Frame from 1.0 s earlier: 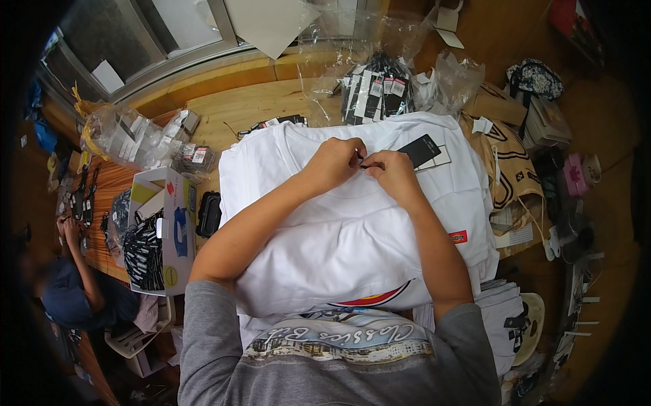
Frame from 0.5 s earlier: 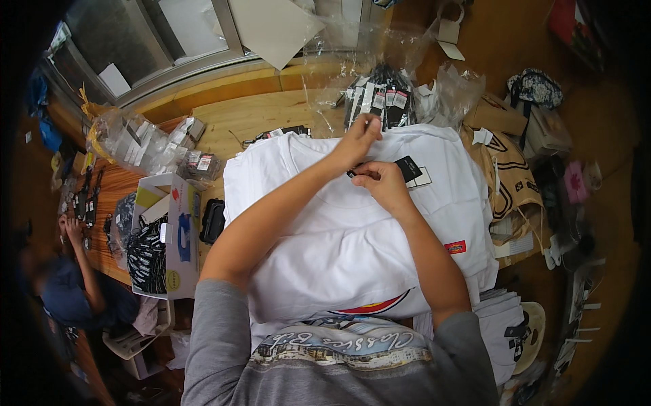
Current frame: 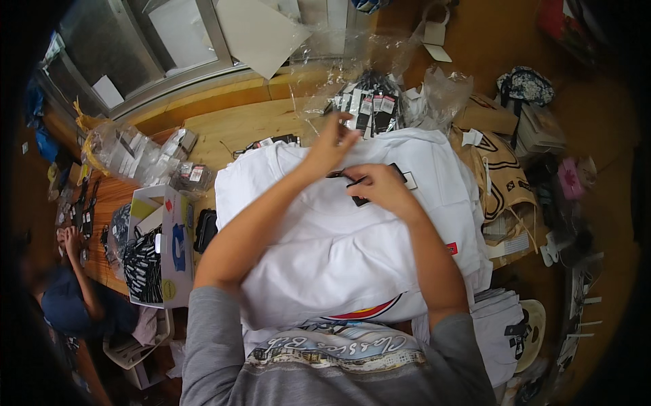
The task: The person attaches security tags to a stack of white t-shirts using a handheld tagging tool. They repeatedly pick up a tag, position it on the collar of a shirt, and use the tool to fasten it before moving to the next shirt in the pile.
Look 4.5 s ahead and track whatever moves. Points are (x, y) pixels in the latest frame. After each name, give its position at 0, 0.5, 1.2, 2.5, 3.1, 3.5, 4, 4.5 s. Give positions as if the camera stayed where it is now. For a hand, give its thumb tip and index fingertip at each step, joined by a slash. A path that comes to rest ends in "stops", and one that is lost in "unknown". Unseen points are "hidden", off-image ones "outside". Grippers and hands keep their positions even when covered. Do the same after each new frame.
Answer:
white t-shirt: (344, 215) (338, 210) (339, 269) stops
black hang tag with string: hidden hidden hidden hidden (242, 128) (346, 126) (421, 174) (429, 172)
thin metal tagging needle: hidden hidden hidden hidden hidden (288, 62) (314, 115) (330, 150)
left hand: (357, 132)/(350, 119) (223, 184)/(221, 164) (164, 276)/(175, 267) (234, 148)/(235, 148) (261, 84)/(261, 84) (300, 70)/(299, 70) (320, 173)/(320, 169) (346, 172)/(336, 156)
right hand: (352, 190)/(348, 173) (440, 143)/(446, 135) (530, 216)/(518, 201) (323, 271)/(299, 251) (321, 162)/(315, 132) (341, 88)/(333, 94) (384, 167)/(381, 158) (361, 149)/(361, 146)

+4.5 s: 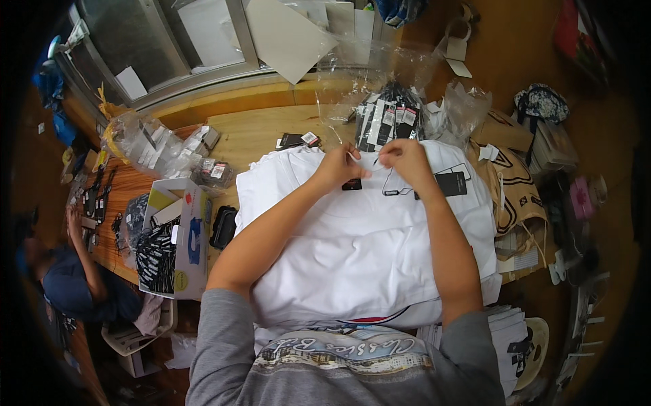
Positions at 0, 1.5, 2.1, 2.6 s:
black hang tag with string: (446, 184) (440, 185) (441, 184) (435, 205)
thin metal tagging needle: (352, 157) hidden (330, 151) (336, 136)
left hand: (366, 179)/(357, 163) (347, 182)/(345, 178) (323, 148)/(324, 155) (330, 138)/(334, 140)
right hand: (382, 158)/(382, 155) (352, 186)/(352, 192) (391, 161)/(389, 160) (374, 184)/(372, 175)

